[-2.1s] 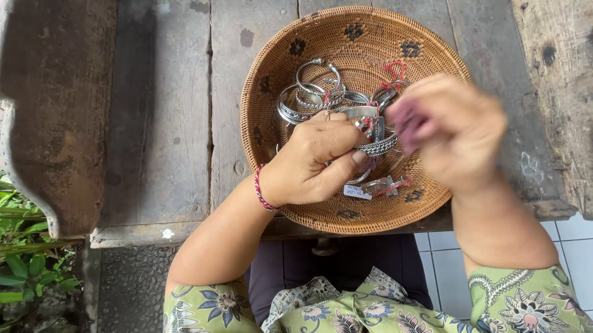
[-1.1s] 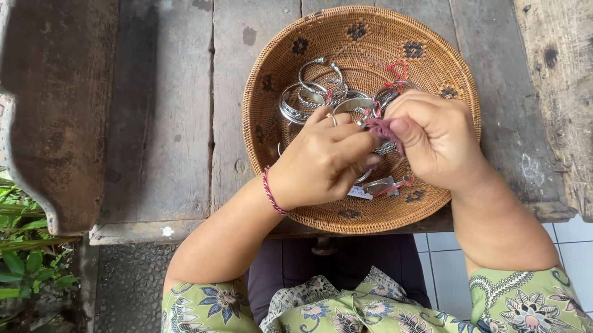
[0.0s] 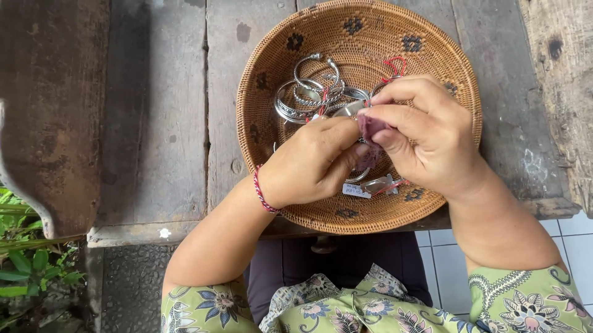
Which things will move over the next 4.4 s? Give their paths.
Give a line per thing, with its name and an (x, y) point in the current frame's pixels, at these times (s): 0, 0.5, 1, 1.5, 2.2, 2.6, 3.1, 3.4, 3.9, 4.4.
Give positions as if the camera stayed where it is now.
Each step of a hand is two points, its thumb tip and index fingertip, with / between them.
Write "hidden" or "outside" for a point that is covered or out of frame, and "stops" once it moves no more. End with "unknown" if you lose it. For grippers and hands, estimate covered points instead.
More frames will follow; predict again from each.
patterned silver cuff bracelet: (359, 137) (364, 127) (376, 134) (382, 138) (368, 137) (361, 129) (366, 133) (382, 133) (386, 140) (379, 127)
purple polishing cloth: (372, 128) (382, 125) (413, 118) (408, 109) (379, 124) (377, 124) (383, 122) (409, 113) (398, 104) (407, 101)
left hand: (365, 148)/(345, 152) (362, 141)/(358, 133) (369, 152)/(370, 135) (372, 154)/(374, 137) (368, 146)/(368, 129) (365, 141)/(368, 122) (367, 146)/(370, 123) (363, 145)/(369, 136) (368, 149)/(370, 146) (362, 138)/(365, 133)
right hand: (379, 136)/(366, 112) (388, 123)/(374, 108) (419, 105)/(402, 96) (419, 112)/(406, 139) (382, 131)/(380, 120) (376, 127)/(367, 103) (387, 131)/(386, 115) (417, 111)/(392, 121) (405, 99)/(388, 113) (422, 111)/(391, 89)

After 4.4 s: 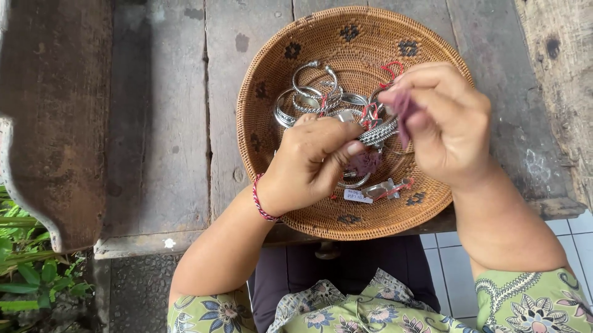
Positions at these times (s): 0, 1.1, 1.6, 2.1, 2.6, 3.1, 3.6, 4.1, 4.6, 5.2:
patterned silver cuff bracelet: (375, 134) (366, 138) (370, 141) (356, 143) (370, 145) (371, 163) (370, 161) (370, 159) (369, 157) (351, 122)
purple polishing cloth: (401, 109) (376, 128) (386, 131) (367, 140) (388, 131) (385, 153) (383, 162) (379, 162) (392, 153) (377, 153)
left hand: (358, 146)/(362, 141) (359, 148)/(364, 138) (359, 150)/(360, 147) (359, 149)/(343, 162) (357, 151)/(357, 153) (367, 163)/(364, 161) (355, 163)/(349, 170) (361, 160)/(355, 168) (361, 157)/(364, 158) (364, 157)/(361, 153)
right hand: (415, 119)/(386, 97) (379, 132)/(364, 108) (382, 136)/(369, 112) (373, 154)/(355, 122) (394, 135)/(372, 116) (377, 164)/(382, 157) (366, 171)/(374, 164) (373, 173)/(381, 167) (386, 161)/(381, 151) (371, 162)/(373, 153)

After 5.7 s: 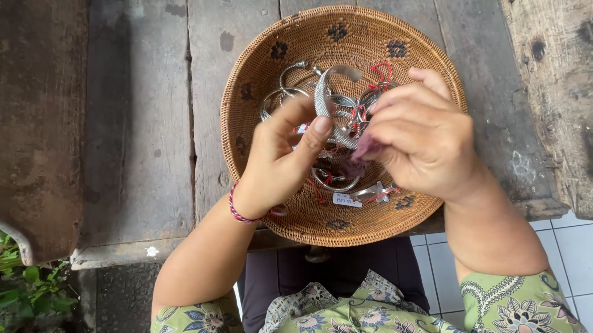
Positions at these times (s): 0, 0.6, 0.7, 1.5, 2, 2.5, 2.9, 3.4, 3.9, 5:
patterned silver cuff bracelet: (326, 100) (355, 133) (365, 142) (354, 146) (358, 136) (348, 154) (362, 103) (361, 97) (360, 92) (339, 84)
purple polishing cloth: (367, 145) (378, 130) (379, 143) (375, 137) (380, 112) (358, 127) (378, 96) (357, 86) (364, 62) (356, 78)
left hand: (326, 125)/(330, 105) (344, 157)/(354, 175) (352, 166)/(351, 187) (348, 159)/(323, 171) (349, 156)/(330, 165) (348, 153)/(331, 164) (368, 111)/(361, 123) (344, 95)/(330, 112) (349, 102)/(334, 113) (339, 89)/(325, 103)
right hand: (353, 148)/(366, 145) (394, 106)/(368, 100) (363, 144)/(371, 108) (379, 148)/(363, 101) (374, 118)/(369, 106) (348, 152)/(344, 144) (370, 88)/(359, 90) (357, 97)/(347, 77) (367, 49)/(365, 52) (349, 80)/(356, 76)

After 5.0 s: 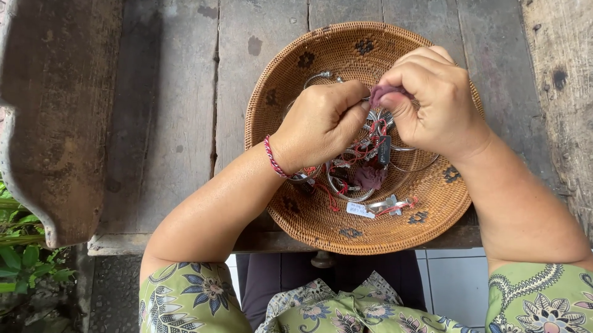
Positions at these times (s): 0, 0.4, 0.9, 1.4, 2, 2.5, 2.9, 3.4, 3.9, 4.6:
patterned silver cuff bracelet: (367, 99) (357, 94) (369, 92) (384, 100) (385, 104) (381, 103) (365, 98) (363, 94) (370, 96) (371, 98)
purple polishing cloth: (385, 95) (370, 101) (383, 94) (394, 86) (392, 90) (385, 89) (377, 100) (375, 97) (384, 99) (384, 92)
left hand: (367, 103)/(352, 116) (366, 97)/(360, 108) (362, 91)/(364, 102) (371, 105)/(373, 106) (375, 107)/(361, 118) (370, 107)/(353, 119) (372, 101)/(358, 115) (369, 98)/(352, 114) (368, 101)/(353, 114) (367, 102)/(359, 115)
right hand: (379, 97)/(383, 93) (368, 93)/(365, 85) (390, 100)/(376, 78) (396, 75)/(394, 83) (394, 88)/(390, 95) (387, 83)/(383, 93) (370, 109)/(371, 87) (369, 107)/(365, 82) (384, 93)/(375, 83) (385, 91)/(381, 91)

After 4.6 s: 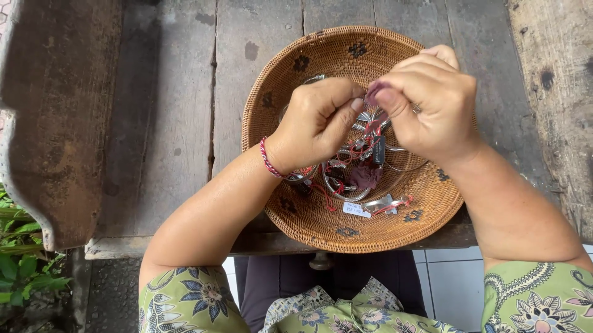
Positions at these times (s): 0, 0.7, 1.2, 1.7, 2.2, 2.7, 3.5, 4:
patterned silver cuff bracelet: (364, 98) (372, 96) (377, 95) (374, 94) (367, 83) (355, 110) (362, 101) (357, 98)
purple polishing cloth: (376, 93) (388, 84) (400, 77) (392, 76) (371, 97) (378, 97) stops
left hand: (360, 102)/(353, 115) (363, 103)/(349, 115) (362, 104)/(364, 106) (359, 102)/(360, 107) (360, 96)/(366, 98) (377, 119)/(360, 119) (363, 107)/(371, 99) (365, 106)/(359, 111)
right hand: (377, 91)/(374, 91) (392, 81)/(385, 82) (408, 74)/(391, 59) (396, 74)/(386, 63) (363, 98)/(360, 82) (388, 79)/(390, 85) (379, 94)/(381, 88) (376, 99)/(374, 76)

